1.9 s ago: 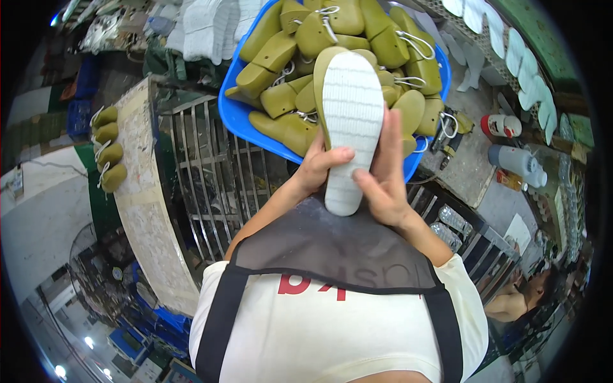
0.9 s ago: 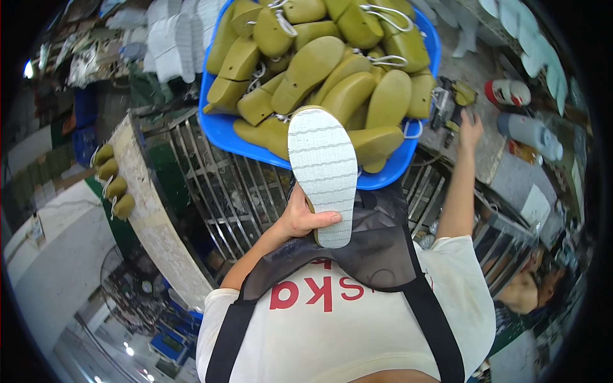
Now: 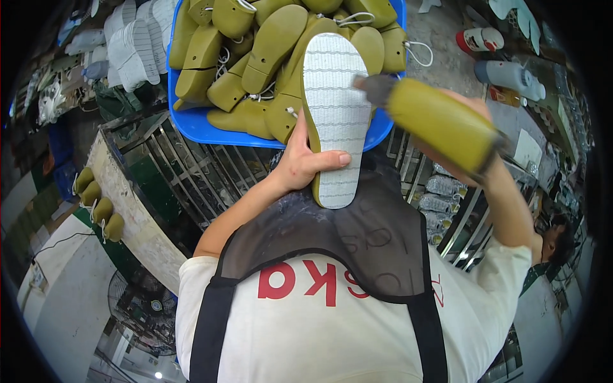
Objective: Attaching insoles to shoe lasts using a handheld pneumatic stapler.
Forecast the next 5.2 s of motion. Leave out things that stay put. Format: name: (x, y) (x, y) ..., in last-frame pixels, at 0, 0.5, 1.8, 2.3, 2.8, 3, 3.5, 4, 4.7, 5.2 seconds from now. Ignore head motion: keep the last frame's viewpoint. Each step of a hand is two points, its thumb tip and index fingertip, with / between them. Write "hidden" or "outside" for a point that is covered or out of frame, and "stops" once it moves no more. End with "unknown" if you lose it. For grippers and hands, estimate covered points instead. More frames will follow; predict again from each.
olive pneumatic stapler: (436, 124) (390, 206) hidden hidden hidden (419, 47) stops
olive shoe last: (312, 120) (300, 128) (101, 155) (93, 150) stops
white striped insole: (336, 120) (322, 121) hidden hidden hidden hidden hidden hidden hidden hidden
olive shoe last: hidden hidden hidden hidden (259, 93) (255, 93) (184, 104) (245, 118) (312, 134) (352, 112)
white striped insole: hidden hidden hidden hidden hidden hidden hidden (179, 93) (326, 115) (380, 127)
white striped insole: hidden hidden hidden hidden hidden hidden hidden (230, 45) (294, 40) (294, 40)
left hand: (345, 156)/(336, 103) (332, 141)/(326, 107) (140, 160)/(126, 166) (180, 125)/(177, 110) (266, 77)/(260, 53) (264, 82)/(260, 55) (150, 123)/(173, 85) (176, 114)/(226, 73) (340, 158)/(329, 103) (368, 182)/(364, 109)
right hand: (429, 137)/(423, 110) (393, 212)/(393, 184) (109, 141)/(96, 130) (80, 141)/(72, 117) outside unknown

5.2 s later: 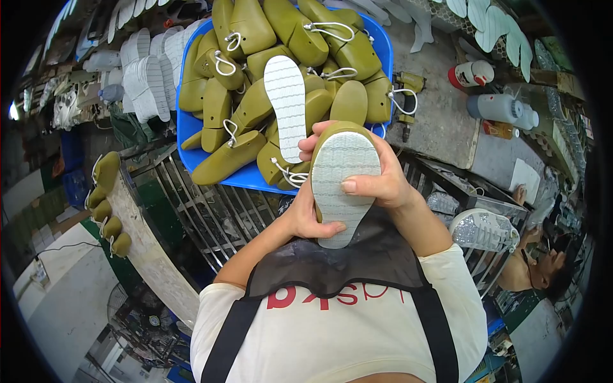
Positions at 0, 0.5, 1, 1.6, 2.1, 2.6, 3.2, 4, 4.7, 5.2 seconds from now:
olive pneumatic stapler: (408, 94) (408, 94) (410, 95) (373, 185) (473, 141) (427, 96) hidden hidden (410, 108) (410, 108)
olive shoe last: (328, 168) (315, 169) (288, 186) (288, 180) (230, 172) (209, 194) (154, 224) (114, 192) stops
white striped insole: (343, 187) (329, 184) (302, 176) (303, 188) (237, 168) (185, 180) (142, 240) hidden hidden hidden
olive shoe last: (228, 159) (228, 159) (228, 159) (228, 159) (228, 159) (228, 159) (231, 158) (236, 157) (213, 162) (233, 134)
left hand: (341, 228)/(344, 161) (333, 223)/(335, 179) (315, 208)/(313, 173) (310, 209)/(314, 158) (247, 174)/(258, 149) (177, 177)/(200, 162) (159, 239)/(152, 213) (210, 192)/(218, 179) (162, 176)/(195, 137) (207, 145)/(247, 142)
right hand: (354, 184)/(317, 125) (425, 107)/(418, 90) (407, 110)/(423, 106) (364, 233)/(365, 194) (457, 142)/(452, 134) (434, 99)/(436, 103) (160, 216)/(153, 192) (211, 167)/(201, 149) outside unknown

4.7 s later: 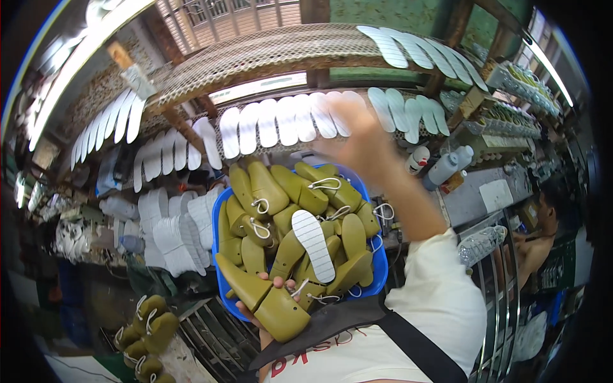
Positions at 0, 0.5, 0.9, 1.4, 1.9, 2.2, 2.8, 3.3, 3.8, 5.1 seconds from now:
olive pneumatic stapler: (376, 208) (376, 208) (376, 208) (376, 208) (376, 208) (376, 208) (401, 222) (380, 290) (418, 247) hidden
olive shoe last: (265, 300) (276, 279) (249, 257) (247, 296) (321, 308) (313, 305) (316, 319) (315, 312) (288, 319) outside
white striped insole: (383, 45) (393, 57) (268, 263) (270, 315) (332, 318) (329, 312) (309, 310) (329, 306) (296, 312) hidden
white striped insole: (407, 47) (414, 60) (285, 222) (283, 262) stops
white striped insole: (432, 55) (446, 70) (322, 224) (299, 247) stops
left hand: (235, 308)/(262, 275) (268, 282)/(296, 276) (271, 262)/(272, 242) (280, 330)/(280, 303) (340, 346)/(331, 302) (341, 339)/(332, 309) (325, 320)/(320, 310) (341, 319)/(330, 290) (310, 314)/(301, 298) outside
right hand: (317, 155)/(311, 122) (419, 80)/(409, 62) (323, 271)/(308, 267) (317, 306)/(302, 282) (331, 302)/(306, 288) (374, 233)/(361, 231) (400, 226)/(405, 225) (399, 282)/(385, 274) (419, 247)/(413, 246) outside

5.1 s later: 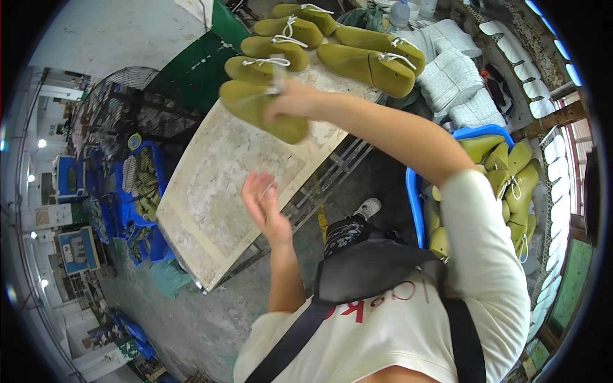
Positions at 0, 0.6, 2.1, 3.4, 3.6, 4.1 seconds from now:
olive pneumatic stapler: hidden hidden (502, 313) (502, 313) (502, 313) (479, 289)
olive shoe last: (263, 110) (240, 92) stops
white striped insole: (489, 229) (489, 229) (478, 332) (475, 322) (472, 316) (443, 266)
olive shoe last: hidden hidden (424, 266) (468, 298) (464, 295) (431, 261)
left hand: (268, 189)/(252, 173) (305, 158)/(305, 144) (419, 247)/(434, 263) (428, 319)/(457, 290) (426, 317)/(449, 293) (430, 284)/(424, 267)
right hand: (270, 121)/(270, 111) (368, 128)/(370, 107) (459, 331)/(477, 320) (483, 323)/(492, 288) (487, 313)/(490, 285) (466, 291)/(468, 300)

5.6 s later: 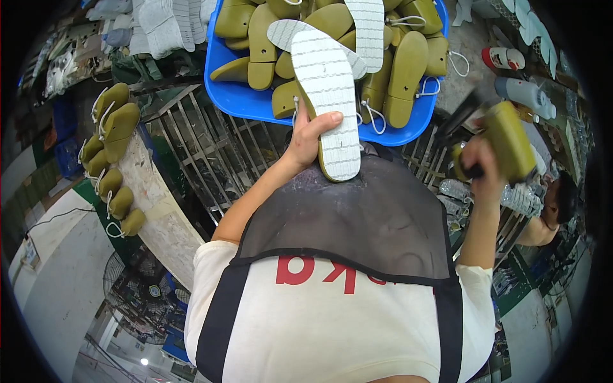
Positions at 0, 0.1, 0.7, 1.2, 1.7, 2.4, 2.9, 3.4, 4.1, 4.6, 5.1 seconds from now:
olive pneumatic stapler: (498, 139) (504, 124) (430, 126) (454, 63) stops
white striped insole: (287, 34) (287, 34) (287, 34) (287, 34) (287, 34) (287, 34) (297, 37) (335, 85) (401, 31) (357, 98) (426, 117)
white striped insole: (329, 103) (323, 98) (345, 94) (323, 55) (328, 29) (250, 22) (246, 61) hidden hidden (267, 76) (267, 76)
olive shoe last: (308, 107) (302, 102) (322, 102) (293, 64) (297, 35) (241, 38) (232, 63) hidden hidden (254, 73) (254, 73)
olive shoe last: hidden hidden hidden hidden hidden hidden outside outside (297, 34) (337, 73) (387, 105)
left hand: (339, 119)/(340, 95) (335, 112)/(335, 92) (353, 129)/(336, 78) (339, 86)/(297, 52) (345, 71)/(291, 33) (271, 35)/(277, 12) (250, 69)/(232, 57) outside (267, 32)/(329, 31) (351, 148)/(361, 96) (384, 171)/(394, 125)
right hand: (474, 148)/(475, 127) (486, 123)/(479, 108) (433, 151)/(423, 107) (447, 62)/(442, 62) (334, 23)/(338, 23) (289, 105)/(288, 22) (310, 88)/(318, 29) (326, 83)/(337, 86) (426, 67)/(424, 40) (406, 62)/(402, 17) (442, 89)/(406, 47)

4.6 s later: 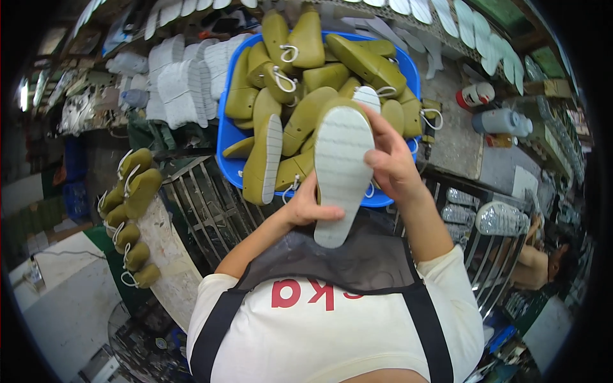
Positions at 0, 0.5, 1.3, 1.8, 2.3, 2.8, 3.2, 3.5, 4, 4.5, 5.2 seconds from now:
olive pneumatic stapler: (430, 120) (430, 120) (448, 159) (404, 186) (472, 134) (432, 101) stops
white striped insole: (366, 101) (366, 101) (366, 101) (366, 101) (366, 101) (366, 101) (393, 86) (405, 70) (404, 77) (391, 92) (364, 102)
white striped insole: (341, 175) (388, 184) (343, 168) (354, 175) (308, 141) (292, 131) stops
olive shoe last: (328, 153) (370, 173) (326, 180) (334, 178) (291, 143) (278, 141) stops
olive shoe last: (306, 40) (306, 40) (306, 40) (306, 40) (306, 40) (306, 40) (308, 41) (313, 51) (365, 65) (357, 53) (357, 53)
olive shoe last: hidden hidden hidden hidden hidden (265, 62) (265, 62) (265, 62) (265, 62) (277, 80) (339, 82)
left hand: (342, 212)/(349, 168) (372, 228)/(379, 188) (354, 198)/(345, 172) (357, 202)/(360, 165) (315, 151)/(301, 140) (274, 128)/(261, 126) (321, 33)/(291, 17) (318, 41)/(289, 40) (351, 64)/(340, 65) (289, 70)/(253, 56) (340, 67)/(319, 63)
right hand: (376, 140)/(374, 98) (409, 153)/(380, 122) (446, 157)/(441, 152) (410, 218)/(406, 181) (465, 127)/(461, 126) (455, 91)/(459, 90) (360, 132)/(373, 95) (387, 118)/(401, 89) (417, 100)/(416, 77) (410, 109)/(409, 87) (401, 120)/(395, 84)

